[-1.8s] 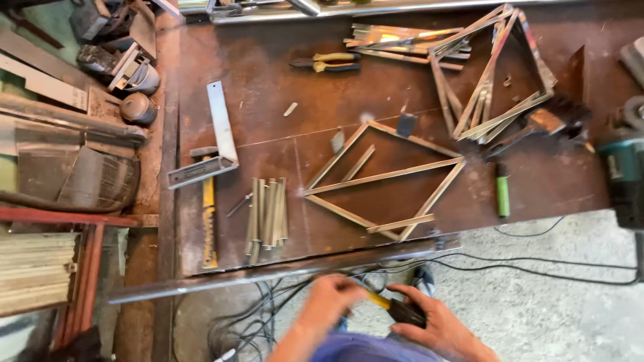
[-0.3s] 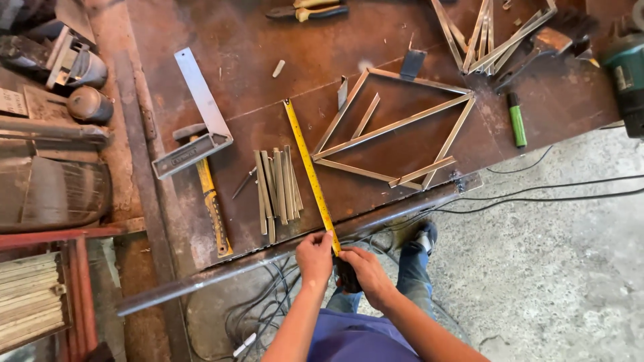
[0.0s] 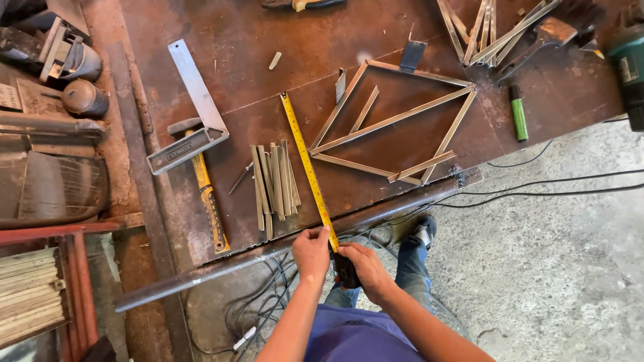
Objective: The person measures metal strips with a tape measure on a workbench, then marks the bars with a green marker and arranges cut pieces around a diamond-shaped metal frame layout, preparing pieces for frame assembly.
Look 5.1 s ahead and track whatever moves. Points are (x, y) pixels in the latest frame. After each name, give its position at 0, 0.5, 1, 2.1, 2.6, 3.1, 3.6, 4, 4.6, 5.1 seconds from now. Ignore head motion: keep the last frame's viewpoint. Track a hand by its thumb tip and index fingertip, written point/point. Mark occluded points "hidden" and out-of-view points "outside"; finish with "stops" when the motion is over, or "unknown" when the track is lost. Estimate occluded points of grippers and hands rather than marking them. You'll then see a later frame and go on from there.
black tape measure with yellow blade: (345, 269) (347, 269) (347, 269) (348, 265) (350, 268) (385, 283) (547, 151) (550, 107) (565, 110) (565, 110)
green marker: (518, 117) (518, 117) (518, 117) (518, 117) (518, 117) (518, 117) (518, 117) (518, 117) (518, 117) (495, 117)
black marker cap: (514, 93) (514, 93) (514, 93) (514, 93) (514, 93) (514, 93) (514, 93) (514, 93) (514, 93) (491, 96)
short metal bar: (422, 167) (422, 167) (422, 167) (422, 167) (422, 167) (422, 167) (422, 167) (422, 167) (407, 166) (407, 163)
left hand: (325, 229)/(324, 237) (320, 224)/(323, 239) (324, 225)/(323, 240) (325, 222)/(326, 241) (326, 223)/(328, 244) (346, 220)/(348, 227) (431, 215)/(423, 214) (403, 219)/(393, 223) (364, 200)/(356, 201) (377, 182)/(365, 178)
right hand: (344, 250)/(332, 249) (346, 248)/(333, 248) (346, 248)/(333, 250) (348, 245)/(336, 248) (349, 247)/(337, 251) (378, 278)/(371, 259) (538, 148)/(555, 136) (535, 108)/(555, 83) (420, 171)/(412, 153) (479, 124)/(498, 111)

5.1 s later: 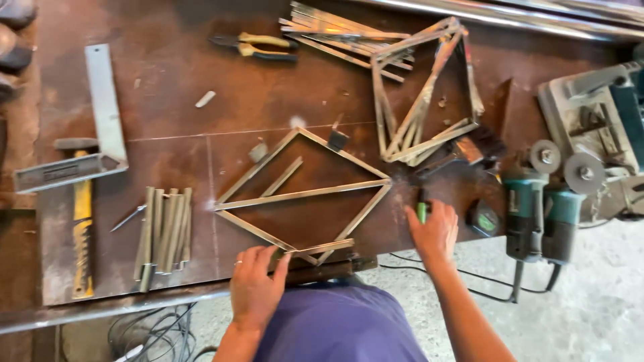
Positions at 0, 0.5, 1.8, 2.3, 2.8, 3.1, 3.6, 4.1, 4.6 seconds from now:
green marker: (423, 210) (380, 261) (442, 244) (355, 233) (351, 238) (349, 239) (349, 237) (386, 239) (371, 241)
black marker cap: (423, 194) hidden (211, 237) stops
left hand: (287, 256)/(277, 248) (367, 227)/(358, 252) (326, 241)/(326, 235) (324, 241)/(322, 241) (336, 239)/(329, 233) (335, 238)/(329, 232) (335, 239)/(327, 233) (325, 240)/(322, 238) (324, 238)/(323, 239)
right hand: (408, 210)/(429, 203) (380, 259)/(381, 270) (416, 238)/(415, 230) (339, 237)/(336, 226) (349, 242)/(339, 229) (346, 241)/(337, 231) (345, 242)/(339, 228) (372, 243)/(368, 237) (353, 250)/(349, 238)

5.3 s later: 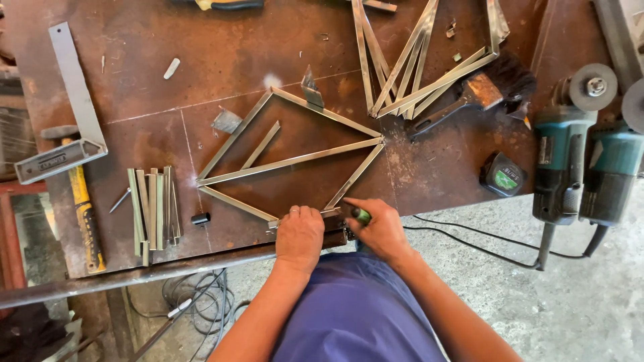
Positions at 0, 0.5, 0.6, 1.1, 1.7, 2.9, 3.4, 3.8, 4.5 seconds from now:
green marker: (360, 214) (341, 222) (340, 223) (344, 222) (353, 229) (379, 214) (361, 213) (364, 213) (270, 204)
left hand: (312, 217)/(311, 218) (314, 218)/(314, 219) (315, 218)/(316, 221) (329, 214)/(321, 210) (307, 219)/(305, 220) (306, 219)/(305, 215) (306, 220)/(305, 216) (305, 220)/(304, 216) (327, 220)/(326, 229)
right hand: (346, 223)/(345, 200) (340, 221)/(332, 212) (341, 222)/(331, 213) (335, 218)/(331, 211) (343, 237)/(342, 215) (357, 203)/(355, 208) (335, 214)/(340, 209) (343, 216)/(348, 212) (263, 223)/(276, 215)

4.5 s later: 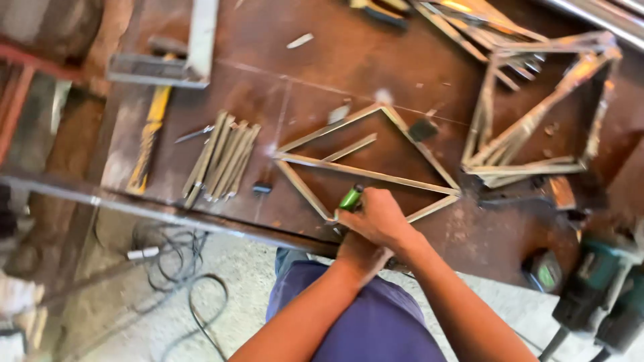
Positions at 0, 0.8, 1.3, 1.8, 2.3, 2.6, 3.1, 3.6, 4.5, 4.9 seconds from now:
green marker: (349, 201) (346, 206) (357, 200) (493, 230) (512, 260) (496, 254) (505, 257) (481, 227) (401, 235) (393, 232)
short metal bar: hidden hidden hidden (366, 219) (355, 181) (299, 119) (305, 100) stops
left hand: (390, 237)/(381, 245) (384, 241)/(380, 242) (383, 240)/(380, 235) (375, 228)/(374, 223) (363, 184)/(365, 184) (306, 121)/(307, 121) (268, 116)/(264, 106) (244, 172)/(243, 172) (380, 230)/(376, 226) (377, 230)/(375, 224)
right hand: (339, 216)/(348, 214) (337, 221)/(340, 217) (345, 212)/(348, 209) (470, 229)/(476, 220) (495, 258)/(495, 249) (478, 251)/(479, 241) (488, 254)/(493, 242) (461, 228)/(462, 214) (386, 249)/(392, 224) (383, 244)/(384, 221)

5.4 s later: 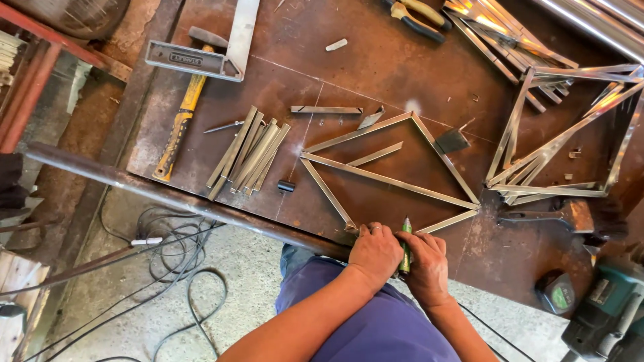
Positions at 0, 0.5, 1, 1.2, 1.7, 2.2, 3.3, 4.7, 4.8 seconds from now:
green marker: (406, 246) (404, 246) (415, 245) (414, 245) (420, 244) (367, 207) (422, 215) (425, 267) (431, 269)
left hand: (389, 242)/(384, 236) (387, 242)/(383, 237) (384, 242)/(379, 240) (383, 238)/(380, 236) (383, 238)/(380, 236) (385, 242)/(383, 241) (385, 247)/(380, 242) (373, 237)/(370, 237) (371, 236)/(369, 236)
right hand: (398, 257)/(398, 234) (399, 257)/(398, 235) (404, 257)/(408, 237) (402, 251)/(409, 235) (403, 251)/(414, 233) (353, 221)/(356, 211) (408, 222)/(413, 205) (415, 265)/(420, 259) (421, 268)/(426, 259)

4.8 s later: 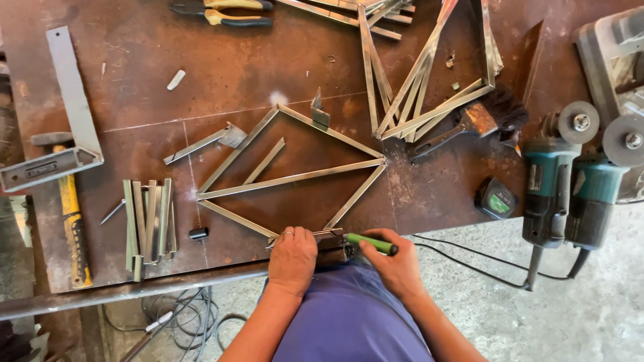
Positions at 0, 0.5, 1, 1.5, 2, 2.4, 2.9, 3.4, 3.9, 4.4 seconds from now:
green marker: (370, 243) (410, 240) (408, 229) (384, 226) (372, 224) (333, 226) (331, 226) (327, 227) stops
short metal bar: (305, 235) (208, 176) (202, 132) stops
short metal bar: hidden hidden hidden (189, 216) (291, 226) (310, 230) (311, 231) (308, 232) (308, 233) (299, 237)
left hand: (306, 237)/(305, 238) (203, 181)/(205, 178) (169, 226)/(168, 219) (186, 216)/(188, 217) (288, 231)/(288, 229) (320, 233)/(315, 227) (318, 234)/(312, 225) (317, 235)/(313, 226) (317, 233)/(313, 224) (291, 255)/(276, 235)
right hand: (359, 247)/(363, 235) (403, 240)/(402, 234) (399, 230)/(401, 220) (377, 229)/(378, 220) (357, 238)/(354, 219) (335, 244)/(318, 225) (338, 242)/(318, 226) (329, 243)/(314, 230) (327, 244)/(312, 231) (327, 241)/(309, 230)

